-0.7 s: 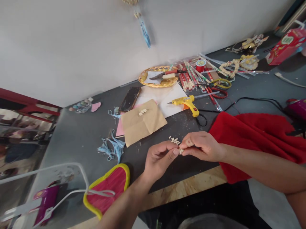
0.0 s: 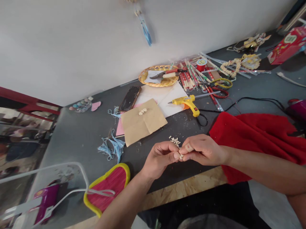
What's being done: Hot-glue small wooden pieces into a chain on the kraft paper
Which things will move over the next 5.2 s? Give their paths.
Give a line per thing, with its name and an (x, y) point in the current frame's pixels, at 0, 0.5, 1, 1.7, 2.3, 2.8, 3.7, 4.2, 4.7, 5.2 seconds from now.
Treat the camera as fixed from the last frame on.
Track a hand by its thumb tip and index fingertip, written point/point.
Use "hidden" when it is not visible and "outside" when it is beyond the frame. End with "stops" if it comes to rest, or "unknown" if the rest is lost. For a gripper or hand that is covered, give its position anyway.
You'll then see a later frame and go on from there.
small glued cluster of wooden pieces: (181, 156) (181, 151) (181, 149) (182, 150) (182, 146) (182, 149) (181, 147) (182, 148) (180, 145) (180, 144)
left hand: (181, 155)/(179, 158) (179, 150)/(180, 151) (179, 149)/(181, 149) (180, 151)/(181, 152) (179, 148)/(181, 148) (180, 148)/(184, 153) (181, 149)/(182, 150) (181, 149)/(180, 152) (180, 147)/(181, 148) (179, 144)/(181, 149)
right hand: (184, 159)/(181, 157) (184, 154)/(181, 151) (183, 158)/(181, 149) (183, 153)/(180, 150) (184, 152)/(180, 146) (184, 154)/(180, 147) (183, 153)/(179, 145) (183, 152)/(179, 149) (184, 148)/(178, 145) (181, 148)/(179, 141)

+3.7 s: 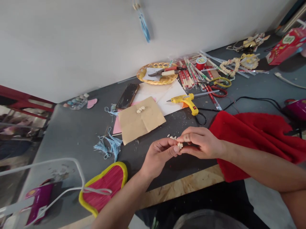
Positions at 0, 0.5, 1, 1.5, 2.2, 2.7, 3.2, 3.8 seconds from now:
left hand: (179, 147)/(181, 148) (180, 148)/(179, 150) (178, 146)/(179, 146) (178, 143)/(179, 147) (178, 142)/(179, 147) (179, 144)/(181, 146) (178, 143)/(181, 146) (175, 143)/(179, 142)
right hand: (181, 151)/(178, 143) (181, 150)/(177, 147) (182, 146)/(177, 143) (180, 146)/(178, 140) (179, 146)/(179, 140) (181, 143)/(178, 138) (180, 143)/(178, 140) (177, 144)/(180, 141)

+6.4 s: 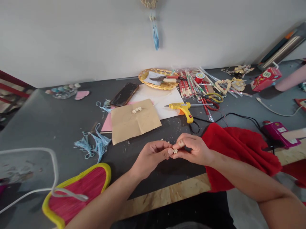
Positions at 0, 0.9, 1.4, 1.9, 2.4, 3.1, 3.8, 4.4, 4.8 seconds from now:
small glued cluster of wooden pieces: (175, 151) (176, 149) (175, 146) (173, 148) (173, 148) (175, 145) (174, 149) (178, 137) (164, 129)
left hand: (175, 150)/(174, 153) (173, 148)/(173, 148) (173, 150)/(174, 152) (170, 149)/(174, 147) (171, 150)/(173, 149) (170, 146)/(172, 143) (175, 148)/(175, 150) (170, 143)/(170, 146) (174, 152)/(177, 151)
right hand: (173, 157)/(174, 152) (176, 152)/(174, 148) (176, 150)/(172, 145) (175, 150)/(172, 150) (176, 151)/(174, 149) (176, 149)/(174, 143) (175, 150)/(170, 147) (180, 140)/(178, 137) (167, 131)/(165, 127)

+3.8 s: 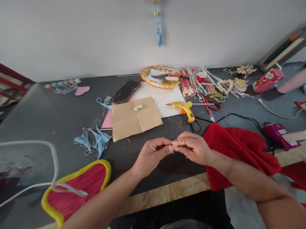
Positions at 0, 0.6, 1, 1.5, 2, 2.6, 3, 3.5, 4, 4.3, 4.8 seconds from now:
small glued cluster of wooden pieces: (175, 148) (179, 136) (166, 127) (145, 105) stops
left hand: (176, 147)/(176, 149) (171, 141)/(171, 145) (175, 151)/(178, 149) (176, 153)/(177, 152) (176, 152)/(176, 152) (176, 152)/(176, 152) (176, 152)/(176, 152) (176, 152)/(176, 152) (176, 152)/(176, 151) (175, 151)/(174, 149) (166, 141)/(171, 134)
right hand: (176, 149)/(172, 146) (181, 139)/(180, 136) (168, 129)/(167, 126) (148, 106)/(146, 106) (151, 106)/(147, 105) (146, 107)/(146, 106) (146, 106)/(147, 106) (145, 107)/(146, 105) (150, 101)/(147, 99) (168, 112)/(167, 113) (182, 131)/(183, 133)

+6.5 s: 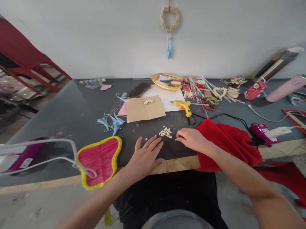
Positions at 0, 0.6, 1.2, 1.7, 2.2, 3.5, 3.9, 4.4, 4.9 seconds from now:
left hand: (163, 156)/(164, 145) (158, 130)/(163, 123) (169, 128)/(171, 124) (167, 127)/(169, 128) (166, 126)/(168, 126) (168, 128)/(168, 127) (164, 129)/(167, 129) stops
right hand: (177, 139)/(178, 140) (173, 139)/(173, 138) (173, 126)/(171, 127) (179, 123)/(173, 123) (183, 120)/(181, 117) (172, 129)/(169, 129) (174, 127)/(172, 128) (171, 134)/(169, 137) (170, 131)/(170, 133)

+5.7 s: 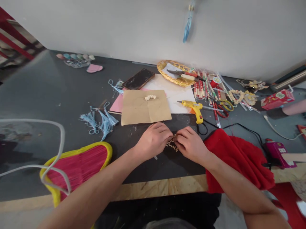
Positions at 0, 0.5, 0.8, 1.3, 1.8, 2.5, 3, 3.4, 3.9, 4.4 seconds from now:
yellow hot glue gun: (194, 107) (194, 107) (194, 107) (194, 107) (214, 103) (194, 126) (194, 126) (193, 126) (192, 126) (195, 114)
small wooden piece: hidden hidden (176, 136) (175, 132) (169, 127) (161, 120) (161, 120) stops
left hand: (171, 136)/(173, 139) (176, 140)/(178, 138) (173, 139)/(177, 137) (171, 132)/(175, 134) (170, 129)/(172, 125) (164, 123)/(161, 118) (164, 123)/(161, 119) stops
right hand: (175, 142)/(174, 142) (181, 139)/(178, 140) (181, 138)/(178, 139) (195, 117)/(199, 111) (206, 117)/(209, 111) (197, 138)/(185, 138) (194, 138)/(188, 141) (194, 138)/(188, 142) (194, 138)/(187, 141) (199, 117)/(196, 115)

